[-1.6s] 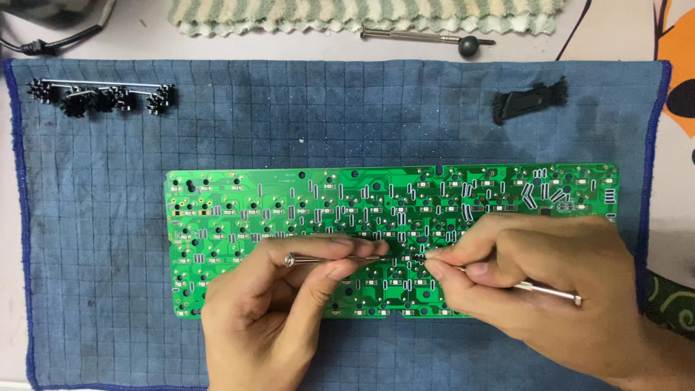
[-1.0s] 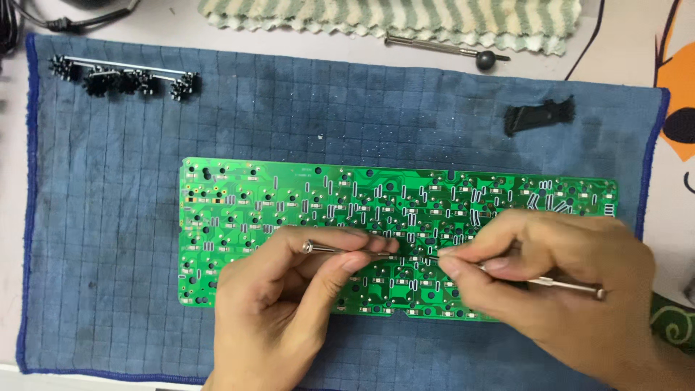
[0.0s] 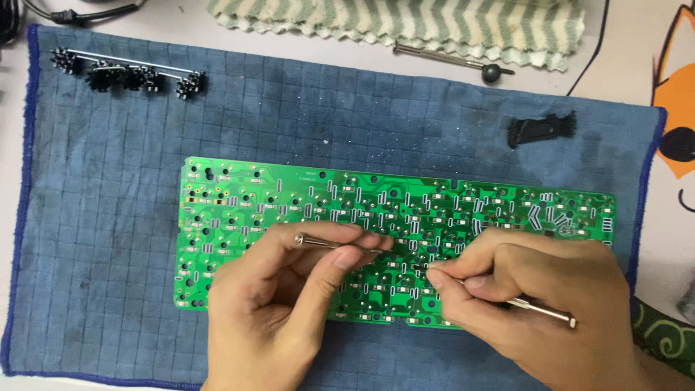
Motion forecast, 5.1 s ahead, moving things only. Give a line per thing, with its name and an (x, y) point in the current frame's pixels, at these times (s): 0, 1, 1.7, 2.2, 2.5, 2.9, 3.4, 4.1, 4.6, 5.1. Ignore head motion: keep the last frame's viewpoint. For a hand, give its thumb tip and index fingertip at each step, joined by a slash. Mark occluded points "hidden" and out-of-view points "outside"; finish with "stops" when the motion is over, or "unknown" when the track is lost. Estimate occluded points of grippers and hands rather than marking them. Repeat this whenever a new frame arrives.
small silver precision screwdriver: (341, 247) (325, 241) (328, 242) (332, 245) (334, 244) (339, 243) (340, 243) (341, 242) (339, 259) (325, 294)
long silver flathead precision screwdriver: (500, 295) (471, 295) (468, 294) (469, 293) (469, 292) (474, 291) (479, 292) (485, 292) outside outside
small black frayed cloth scrap: (541, 129) (541, 129) (541, 129) (541, 129) (541, 129) (541, 129) (541, 129) (541, 129) (541, 129) (566, 144)
left hand: (353, 251)/(359, 237) (332, 249)/(344, 232) (335, 251)/(343, 234) (339, 250)/(349, 237) (340, 250)/(350, 236) (346, 249)/(352, 238) (348, 248)/(355, 236) (353, 249)/(359, 237) (349, 268)/(361, 253) (334, 305)/(349, 286)
right hand: (435, 279)/(515, 304) (414, 268)/(473, 306) (413, 271)/(476, 315) (414, 274)/(471, 312) (413, 269)/(477, 310) (418, 273)/(479, 307) (421, 272)/(477, 304) (423, 272)/(490, 304) outside/(645, 124) (602, 167)/(617, 141)

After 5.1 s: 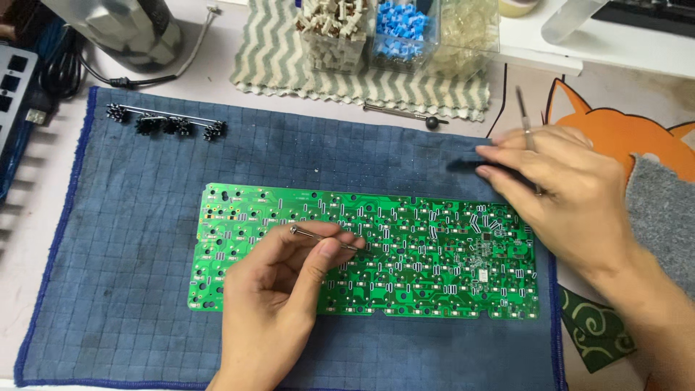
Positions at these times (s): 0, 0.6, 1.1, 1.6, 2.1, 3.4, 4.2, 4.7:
small silver precision screwdriver: (327, 240) (309, 247) (302, 244) (295, 239) (296, 239) (308, 235) (316, 220) (323, 216)
long silver flathead precision screwdriver: (529, 141) hidden hidden hidden hidden (535, 210) (438, 231) (416, 260)
small black frayed cloth scrap: (476, 166) (405, 258) (402, 265) (390, 268) (434, 185) (422, 164) stops
left hand: (333, 244)/(341, 237) (314, 250)/(323, 242) (307, 248)/(316, 241) (302, 244)/(311, 236) (302, 241)/(312, 233) (314, 238)/(322, 230) (321, 222)/(327, 215) (328, 218)/(331, 209)
right hand: (479, 169)/(481, 153) (411, 268)/(399, 255) (390, 266)/(380, 246) (372, 273)/(366, 273) (417, 191)/(417, 181) (577, 234)/(529, 184) (400, 229)/(421, 221) (379, 254)/(405, 248)

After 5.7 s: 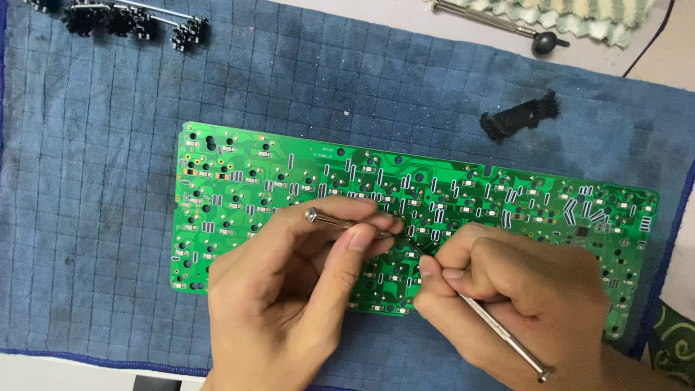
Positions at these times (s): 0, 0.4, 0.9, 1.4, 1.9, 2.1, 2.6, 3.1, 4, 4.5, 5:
long silver flathead precision screwdriver: (478, 308) (479, 311) (478, 309) (479, 307) (479, 306) (482, 305) (486, 308) (514, 316) (508, 302) (509, 303) (505, 308)
right hand: (420, 266)/(500, 305) (419, 264)/(496, 302) (419, 262)/(495, 300) (420, 263)/(489, 294) (421, 263)/(485, 297) (423, 264)/(489, 293) (426, 266)/(490, 296) (437, 280)/(501, 295) (428, 267)/(509, 280) (432, 265)/(510, 280) (427, 270)/(500, 287)

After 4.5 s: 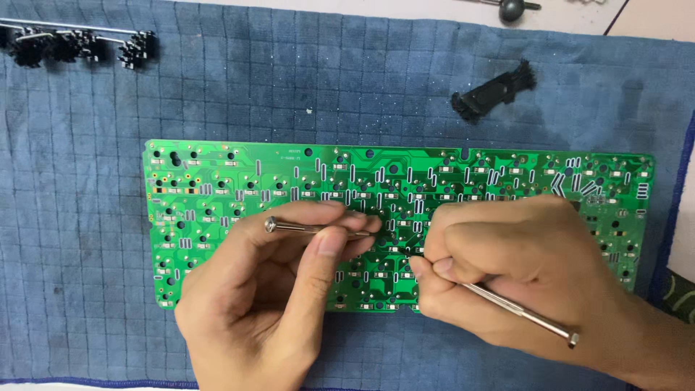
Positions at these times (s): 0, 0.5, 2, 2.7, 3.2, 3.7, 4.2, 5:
small silver precision screwdriver: (319, 230) (317, 233) (195, 318) outside outside (233, 343) (256, 303) (272, 284)
long silver flathead precision screwdriver: (492, 296) (487, 302) outside outside outside hidden (533, 274) (478, 316)
left hand: (336, 234)/(338, 216) (333, 237)/(335, 219) (209, 320)/(220, 295) outside outside (245, 357)/(263, 323) (271, 306)/(285, 281) (289, 277)/(288, 274)
right hand: (412, 261)/(489, 272) (406, 268)/(479, 280) outside outside (407, 388)/outside unknown

